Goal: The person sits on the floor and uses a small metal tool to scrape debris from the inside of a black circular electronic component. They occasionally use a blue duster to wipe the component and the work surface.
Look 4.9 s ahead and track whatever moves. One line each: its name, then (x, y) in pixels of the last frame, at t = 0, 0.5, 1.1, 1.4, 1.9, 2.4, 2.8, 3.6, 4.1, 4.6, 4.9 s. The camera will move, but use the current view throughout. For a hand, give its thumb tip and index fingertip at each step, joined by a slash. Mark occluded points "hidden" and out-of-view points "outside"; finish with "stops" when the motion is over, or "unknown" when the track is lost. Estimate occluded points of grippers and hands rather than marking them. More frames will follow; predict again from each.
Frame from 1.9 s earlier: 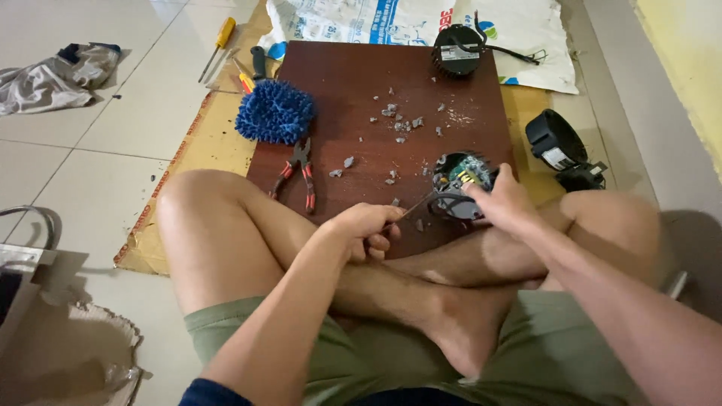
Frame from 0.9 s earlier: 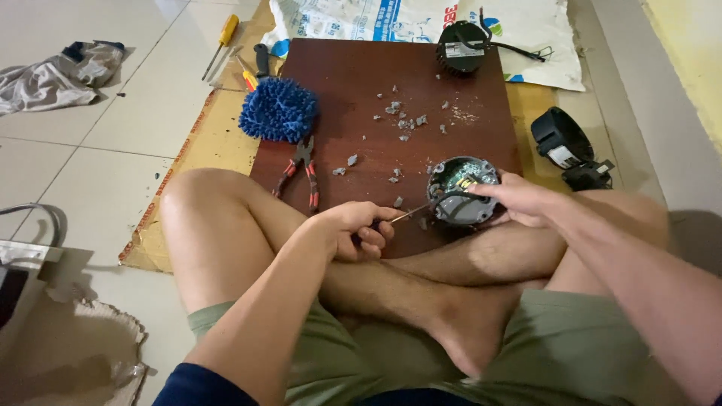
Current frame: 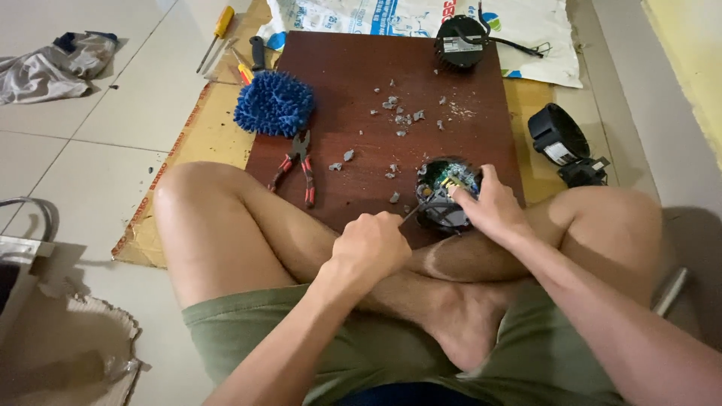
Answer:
black round housing with circuit board: (448, 194) (449, 190) (453, 191) (457, 191) (465, 179) (448, 192) (460, 180) (468, 166) (485, 162) (499, 158) (476, 169)
thin screwdriver with dark handle: (404, 220) (402, 220) (408, 220) (414, 215) (431, 214) (400, 210) (421, 214) (390, 189) (403, 200) (372, 191) (377, 159)
left hand: (390, 239)/(397, 232) (389, 240)/(397, 232) (396, 237)/(397, 245) (403, 230)/(407, 232) (436, 239)/(430, 224) (386, 223)/(392, 222) (425, 228)/(419, 215) (392, 206)/(392, 195) (395, 208)/(397, 211) (359, 208)/(358, 200) (369, 177)/(370, 174)
right hand: (449, 190)/(476, 175) (450, 189)/(477, 172) (452, 196)/(465, 174) (457, 193)/(466, 177) (457, 181)/(481, 174) (443, 189)/(453, 181) (461, 175)/(473, 178) (474, 170)/(500, 158) (478, 166)/(511, 157) (519, 149)/(506, 159) (493, 158)/(501, 164)

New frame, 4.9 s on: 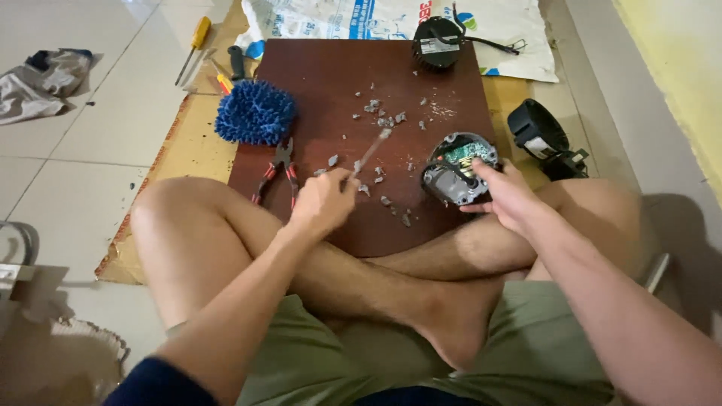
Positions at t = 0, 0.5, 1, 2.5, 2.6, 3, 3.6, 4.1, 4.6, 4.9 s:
black round housing with circuit board: (460, 168) (443, 187) (441, 186) (446, 177) (445, 178) (437, 182) (440, 179) (452, 174) (446, 176) (446, 178)
thin screwdriver with dark handle: (361, 164) (384, 210) (382, 206) (369, 174) (370, 176) (385, 199) (380, 192) (384, 204) (371, 212) (371, 212)
red and black pliers: (279, 171) (279, 171) (279, 171) (279, 171) (279, 171) (279, 171) (279, 171) (279, 171) (284, 171) (294, 171)
left hand: (354, 182)/(355, 179) (378, 215)/(385, 211) (376, 212)/(383, 205) (361, 191)/(366, 183) (364, 192)/(369, 185) (380, 206)/(385, 200) (373, 203)/(378, 196) (364, 230)/(375, 211) (299, 184)/(269, 184) (304, 175)/(276, 179)
right hand: (475, 157)/(485, 162) (449, 175)/(469, 170) (446, 177)/(470, 169) (448, 177)/(476, 176) (447, 178)/(477, 176) (438, 187)/(467, 177) (441, 187)/(471, 176) (455, 175)/(481, 170) stops

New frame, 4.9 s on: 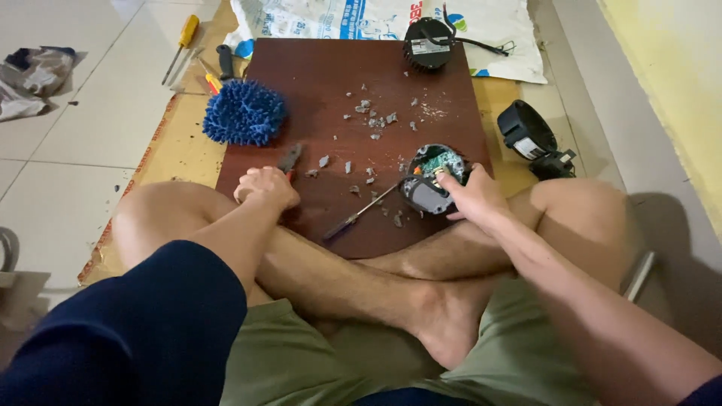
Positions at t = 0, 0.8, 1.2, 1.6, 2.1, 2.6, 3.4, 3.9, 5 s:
black round housing with circuit board: (435, 178) (427, 183) (426, 184) (427, 183) (428, 182) (420, 171) (419, 188) (417, 192) (419, 186)
red and black pliers: (282, 171) (362, 189) (372, 192) (388, 195) (392, 221) (411, 206) (371, 197) (363, 210) (369, 207)
left hand: (293, 176)/(264, 179) (355, 204)/(359, 174) (363, 193)/(365, 176) (381, 205)/(370, 205) (403, 209)/(407, 224) (407, 183)/(411, 185) (356, 208)/(357, 210) (350, 219)/(340, 205) (381, 213)/(380, 217)
right hand: (438, 174)/(470, 173) (430, 185)/(460, 177) (429, 187)/(460, 175) (432, 186)/(461, 173) (431, 178)/(459, 169) (432, 179)/(455, 173) (426, 177)/(458, 178) (420, 185)/(452, 186) (438, 172)/(454, 180)

